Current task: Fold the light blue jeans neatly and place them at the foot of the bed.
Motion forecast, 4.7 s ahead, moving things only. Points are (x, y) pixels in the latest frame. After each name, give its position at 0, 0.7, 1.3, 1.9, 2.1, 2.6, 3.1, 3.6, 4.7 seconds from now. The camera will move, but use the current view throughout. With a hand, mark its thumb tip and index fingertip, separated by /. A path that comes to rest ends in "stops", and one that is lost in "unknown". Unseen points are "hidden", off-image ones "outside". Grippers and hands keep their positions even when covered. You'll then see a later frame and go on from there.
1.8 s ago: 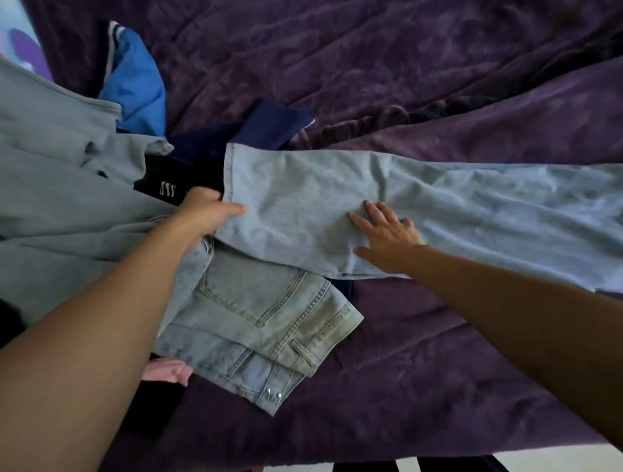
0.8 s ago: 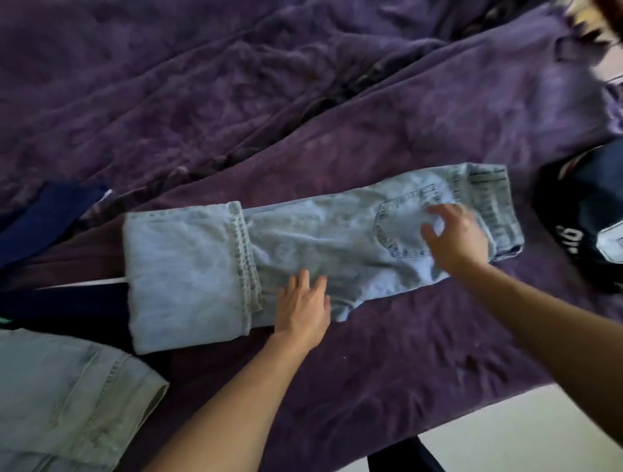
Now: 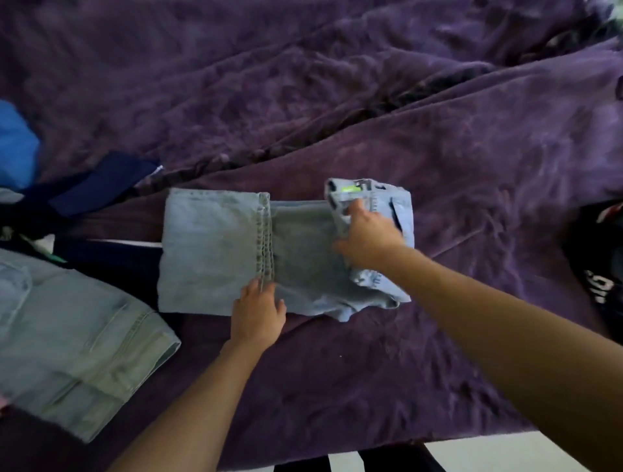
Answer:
light blue jeans: (307, 253) (273, 256) (137, 257) (172, 254) (146, 242) (167, 252) (165, 280) outside outside
left hand: (281, 297)/(274, 282) (297, 301)/(301, 281) (128, 289)/(134, 283) (204, 226)/(202, 205) (190, 265)/(183, 238) (188, 322)/(204, 276) (195, 299)/(212, 264) (521, 334)/(555, 292) (581, 235)/(608, 195)
right hand: (337, 242)/(351, 215) (372, 240)/(377, 244) (164, 250)/(167, 250) (221, 234)/(240, 210) (214, 289)/(230, 257) (240, 326)/(233, 270) (265, 301)/(259, 263) outside/(608, 303) outside

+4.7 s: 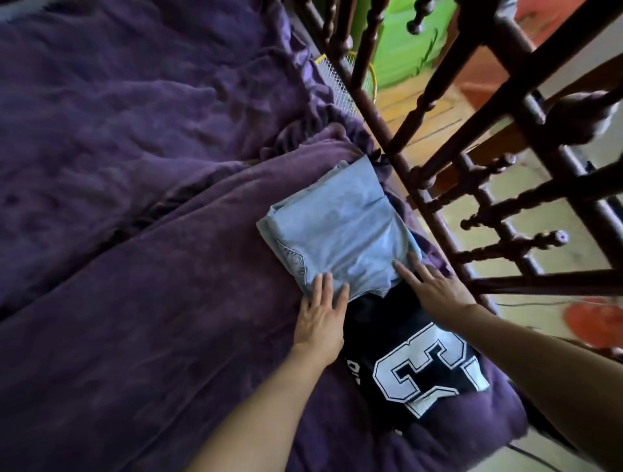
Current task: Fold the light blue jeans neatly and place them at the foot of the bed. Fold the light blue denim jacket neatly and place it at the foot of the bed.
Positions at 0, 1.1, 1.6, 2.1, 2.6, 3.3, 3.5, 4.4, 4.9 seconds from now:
light blue jeans: (339, 229) (329, 246) stops
left hand: (329, 325)/(344, 281) outside unknown
right hand: (423, 290)/(397, 255) outside outside outside outside unknown

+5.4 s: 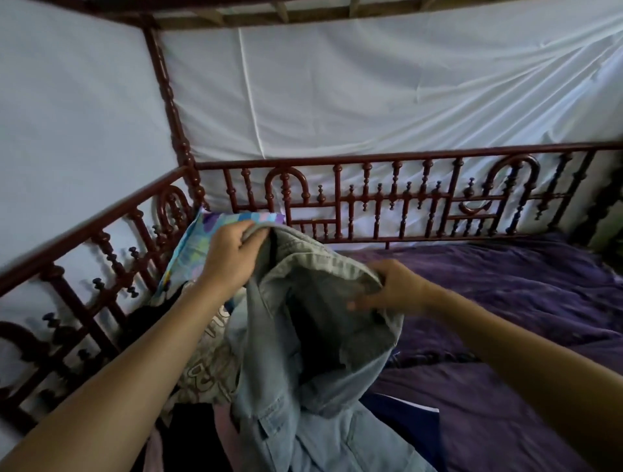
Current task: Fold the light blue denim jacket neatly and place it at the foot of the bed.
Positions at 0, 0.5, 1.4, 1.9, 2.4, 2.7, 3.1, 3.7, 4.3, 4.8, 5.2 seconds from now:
light blue sleeveless denim jacket: (307, 341) (383, 338) outside outside outside outside outside outside outside outside outside
left hand: (266, 227)/(266, 243) (335, 191)/(309, 205) outside/(615, 270) outside (543, 452)/(538, 453) (478, 423)/(449, 420) (530, 444)/(533, 452) (457, 362)/(451, 368) (491, 365)/(490, 374) (512, 421)/(494, 409) outside/(601, 432)
right hand: (348, 307)/(351, 293) (515, 276)/(520, 290) outside outside outside (561, 398)/(552, 383) (612, 402)/(613, 397) (584, 361)/(583, 351) (621, 408)/(606, 398) outside (622, 381)/(612, 374)

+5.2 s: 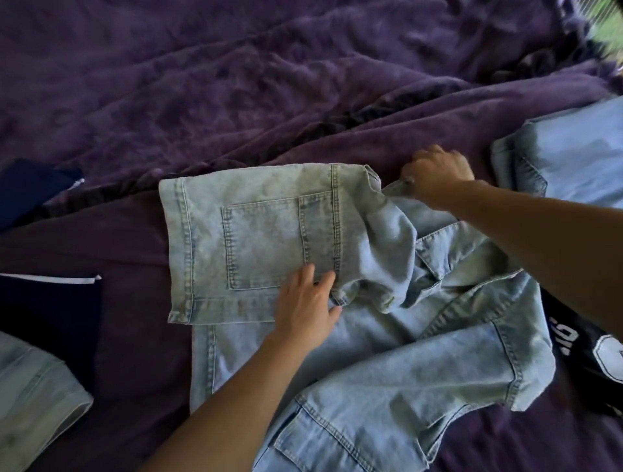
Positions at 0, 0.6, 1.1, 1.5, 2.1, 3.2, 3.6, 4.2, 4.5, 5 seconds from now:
light blue sleeveless denim jacket: (350, 316) (364, 287) (356, 313) (345, 329) (340, 343) (346, 318) (353, 320) (370, 307) (371, 304) (368, 299)
left hand: (339, 301)/(330, 265) (304, 318)/(298, 283) (260, 389)/(249, 377) outside outside (158, 444)/(147, 447) (322, 462)/(330, 435) (359, 443)/(351, 403) (317, 330)/(319, 298) (332, 453)/(329, 393)
right hand: (405, 178)/(400, 167) (426, 248)/(410, 217) (442, 301)/(431, 274) (384, 457)/(377, 436) outside/(363, 453) (534, 414)/(525, 396) (507, 354)/(493, 331) (598, 264)/(590, 250) (467, 296)/(457, 262) (482, 437)/(454, 373)

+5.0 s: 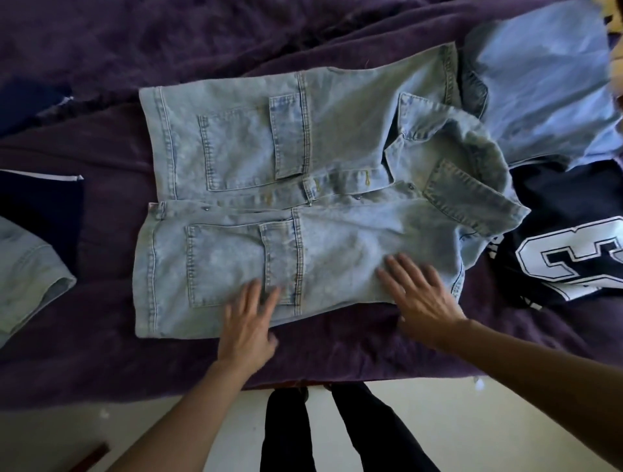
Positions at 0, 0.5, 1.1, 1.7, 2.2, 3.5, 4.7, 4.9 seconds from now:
light blue sleeveless denim jacket: (316, 204) (303, 195) (290, 129) (319, 125) (254, 124) (147, 133) (149, 121) (144, 75)
left hand: (274, 334)/(275, 284) (173, 302)/(179, 306) (177, 91)/(180, 80) (265, 194)/(267, 171) (223, 186)/(219, 172) (109, 190)/(109, 184) (156, 197)/(167, 164) (149, 181)/(161, 139)
right hand: (405, 324)/(389, 272) (434, 249)/(417, 246) (405, 53)/(414, 28) (456, 105)/(472, 125) (309, 181)/(299, 150) (142, 143)/(144, 127) (230, 189)/(207, 158) (242, 150)/(216, 113)

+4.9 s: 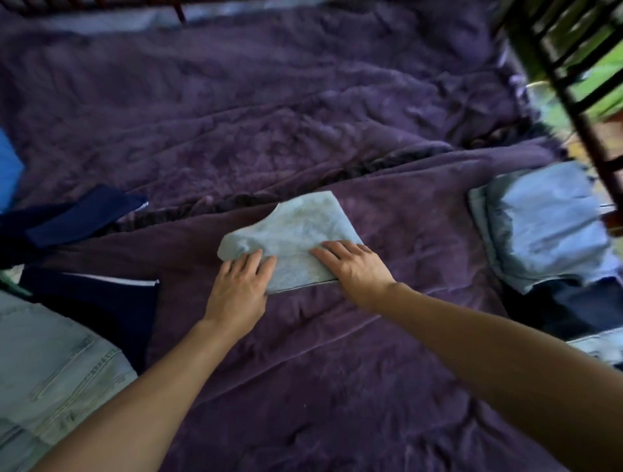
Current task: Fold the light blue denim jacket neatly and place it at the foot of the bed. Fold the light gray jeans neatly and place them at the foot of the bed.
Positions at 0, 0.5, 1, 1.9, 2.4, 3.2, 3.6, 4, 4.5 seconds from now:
light blue sleeveless denim jacket: (295, 241) outside outside outside hidden hidden hidden hidden hidden
light gray jeans: (49, 370) (49, 370) (49, 370) (49, 370) (49, 370) outside outside outside hidden
left hand: (253, 301)/(265, 265) (579, 225)/(594, 186) outside outside outside outside outside outside unknown
right hand: (336, 276)/(314, 245) outside outside (460, 404)/(440, 393) outside (88, 370)/(89, 358) outside outside outside

